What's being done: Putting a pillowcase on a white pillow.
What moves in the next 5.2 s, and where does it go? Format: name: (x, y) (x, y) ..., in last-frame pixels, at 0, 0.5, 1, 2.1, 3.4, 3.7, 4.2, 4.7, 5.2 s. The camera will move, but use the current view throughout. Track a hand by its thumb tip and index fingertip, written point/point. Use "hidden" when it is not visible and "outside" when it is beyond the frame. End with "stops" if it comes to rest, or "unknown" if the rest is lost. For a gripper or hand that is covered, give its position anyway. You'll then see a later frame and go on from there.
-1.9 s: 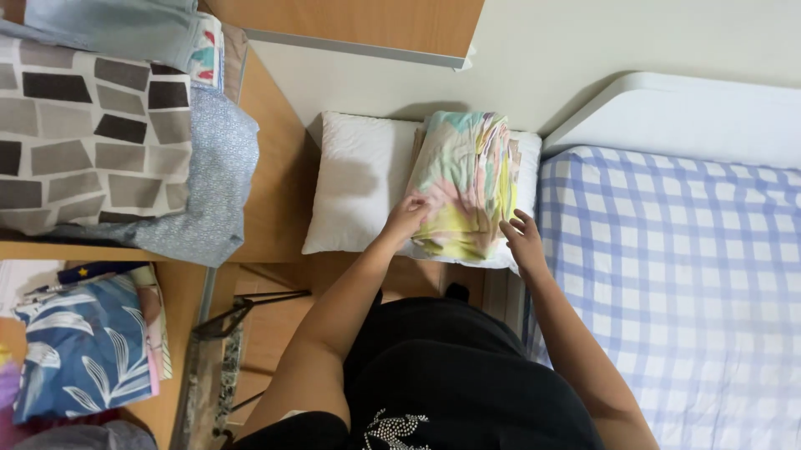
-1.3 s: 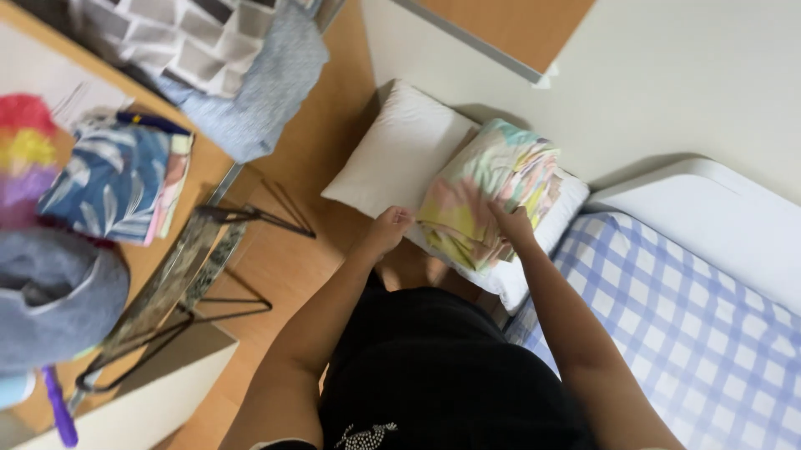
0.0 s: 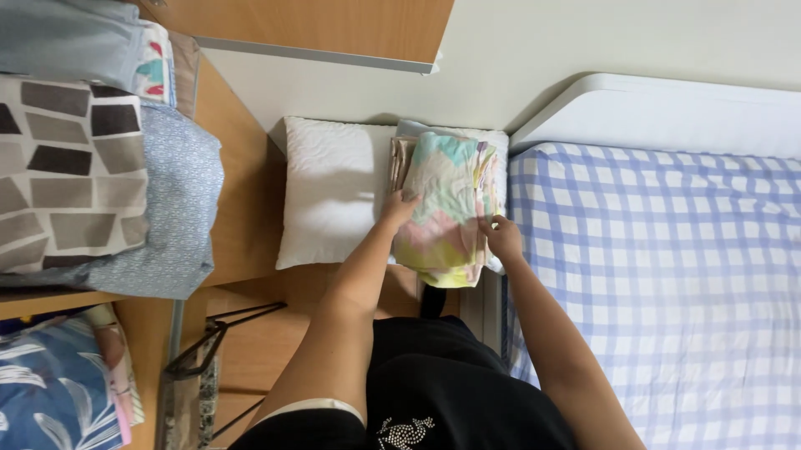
folded pastel zigzag sheets: (447, 206) (453, 222) (461, 199) outside outside stops
blue leaf-print pillowcase: (53, 387) (53, 387) (53, 387) (53, 387) (53, 387) outside (245, 406) (537, 423) outside
left hand: (423, 195)/(408, 190) (444, 201)/(442, 210) (452, 203)/(427, 187) outside outside outside outside (486, 433)/(510, 426) outside
right hand: (479, 221)/(489, 223) (492, 221)/(489, 220) (505, 212)/(504, 213) outside (107, 356)/(120, 384) (28, 418)/(44, 405) (260, 427)/(259, 433) outside outside

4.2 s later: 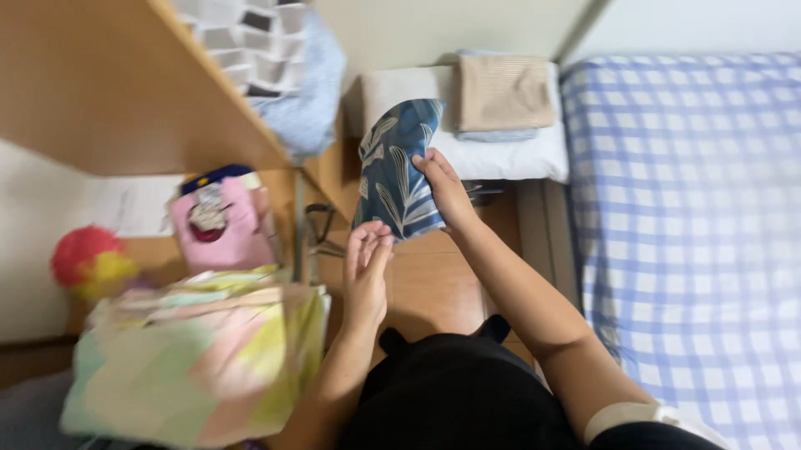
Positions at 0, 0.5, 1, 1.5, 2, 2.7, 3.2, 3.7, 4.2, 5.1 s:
blue leaf-print pillowcase: (398, 169) (636, 226) (713, 356) (671, 342) stops
folded beige and light blue linens: (504, 95) (504, 95) (504, 95) (504, 95) (504, 95) (468, 103) (467, 110) (468, 146) (474, 140) (325, 296)
left hand: (385, 244)/(381, 231) (588, 206)/(606, 221) (731, 305)/(711, 288) (570, 188)/(561, 191) (442, 119)/(440, 126) (432, 93)/(411, 103) (431, 100)/(428, 124) (431, 128)/(429, 152) (411, 135)/(411, 162) (242, 421)/(284, 386)
right hand: (418, 163)/(418, 166) (719, 232)/(699, 223) (752, 415)/(746, 411) (617, 246)/(612, 241) (495, 153)/(498, 153) (503, 112)/(521, 126) (496, 111)/(495, 134) (492, 145)/(484, 168) (498, 161)/(496, 166) (362, 297)/(363, 269)

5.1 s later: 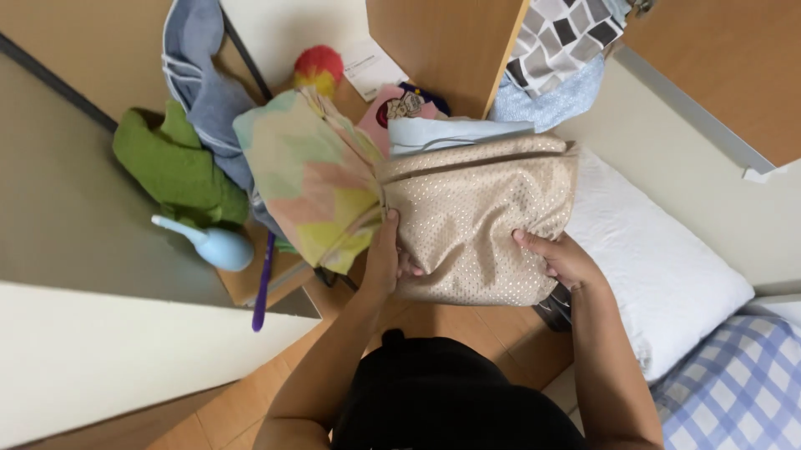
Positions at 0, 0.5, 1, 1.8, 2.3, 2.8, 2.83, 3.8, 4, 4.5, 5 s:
folded beige and light blue linens: (478, 215) (452, 144) (417, 140) (405, 125) (405, 125) (405, 125) (405, 125) hidden hidden hidden hidden
white quilted pillow: (638, 256) (638, 256) (638, 256) (638, 256) (638, 256) (638, 256) (638, 256) (633, 238) (647, 233) (664, 229) (687, 263)
left hand: (391, 209)/(414, 225) (376, 164)/(405, 173) (390, 155)/(386, 159) (602, 153)/(603, 141) (636, 253)/(632, 254) (642, 236)/(636, 226) (643, 235)/(635, 224) (630, 243)/(627, 241) (634, 240)/(634, 240) (668, 223)/(667, 215) (661, 216)/(658, 218)
right hand: (520, 229)/(522, 223) (492, 128)/(497, 127) (453, 106)/(457, 106) (571, 180)/(568, 173) (613, 282)/(608, 284) (644, 267)/(631, 270) (644, 264)/(631, 268) (639, 247)/(624, 251) (659, 238)/(634, 242) (665, 240)/(642, 248) (693, 237)/(655, 244)

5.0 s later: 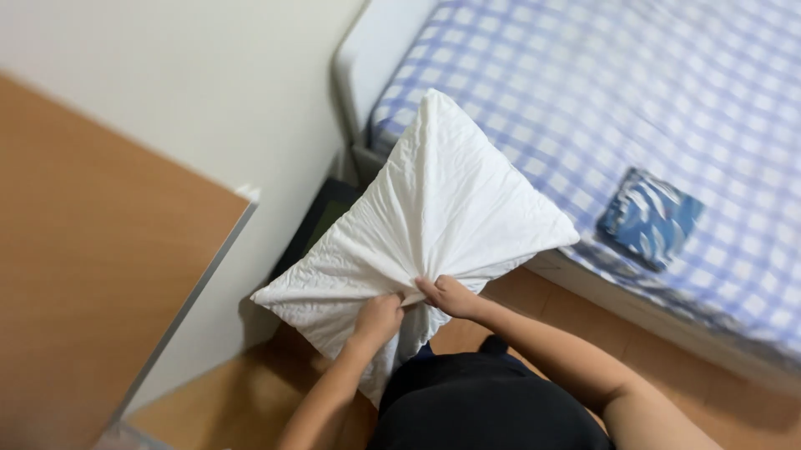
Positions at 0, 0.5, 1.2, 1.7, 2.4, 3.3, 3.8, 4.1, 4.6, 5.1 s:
white quilted pillow: (413, 244) (583, 278) outside outside outside outside stops
left hand: (402, 308)/(400, 305) (597, 337)/(588, 333) outside outside outside outside outside outside outside outside
right hand: (418, 278)/(435, 305) (635, 313)/(624, 339) outside outside outside outside outside outside outside outside

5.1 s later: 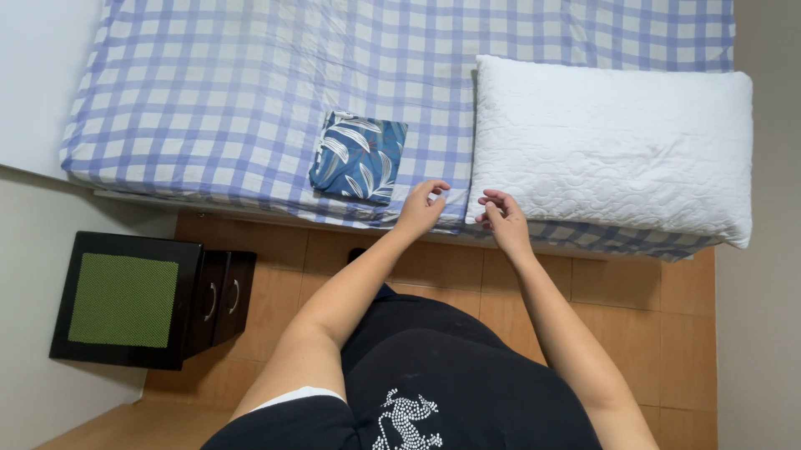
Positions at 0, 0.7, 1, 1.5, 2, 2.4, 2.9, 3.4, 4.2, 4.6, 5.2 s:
blue leaf-print pillowcase: (359, 157) (359, 157) (363, 151) (385, 109) (483, 152) (528, 187) (566, 201) (591, 193) (627, 156) (610, 138) (593, 135)
left hand: (442, 199)/(446, 186) (345, 167)/(344, 159) (351, 159)/(351, 166) (391, 123)/(400, 121) (446, 149)/(449, 131) (500, 173)/(498, 168) (567, 184)/(560, 187) (595, 161)/(590, 166) (600, 57)/(593, 62) (618, 108)/(613, 94) (604, 158)/(599, 152)
right hand: (489, 202)/(486, 191) (362, 154)/(363, 150) (369, 173)/(373, 171) (408, 150)/(417, 140) (507, 175)/(511, 161) (553, 208)/(554, 197) (592, 219)/(605, 215) (599, 205)/(598, 207) (719, 174)/(720, 179) (687, 127)/(679, 127) (679, 127)/(679, 117)

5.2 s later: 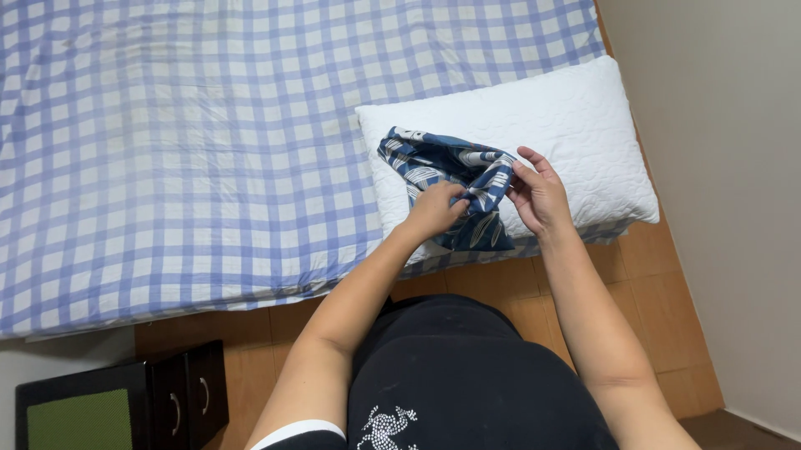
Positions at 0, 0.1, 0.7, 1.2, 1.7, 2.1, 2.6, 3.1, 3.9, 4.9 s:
blue leaf-print pillowcase: (453, 181) (452, 184) (455, 186) (475, 195) (504, 195) (523, 175) (506, 177) (563, 176) (620, 144) (617, 143)
left hand: (468, 202)/(466, 194) (472, 198)/(471, 196) (508, 158)/(511, 150) (478, 184)/(480, 178) (503, 191)/(498, 187) (503, 144)/(499, 136) (519, 158)/(508, 138) (553, 134)/(542, 131) (618, 135)/(597, 139) (554, 113)/(556, 112)
right hand: (518, 163)/(520, 149) (517, 170)/(523, 153) (474, 195)/(484, 183) (550, 185)/(540, 181) (602, 187)/(594, 177) (613, 149)/(601, 132) (631, 149)/(616, 134) (693, 145)/(681, 140) (667, 154)/(657, 155) (576, 171)/(584, 163)

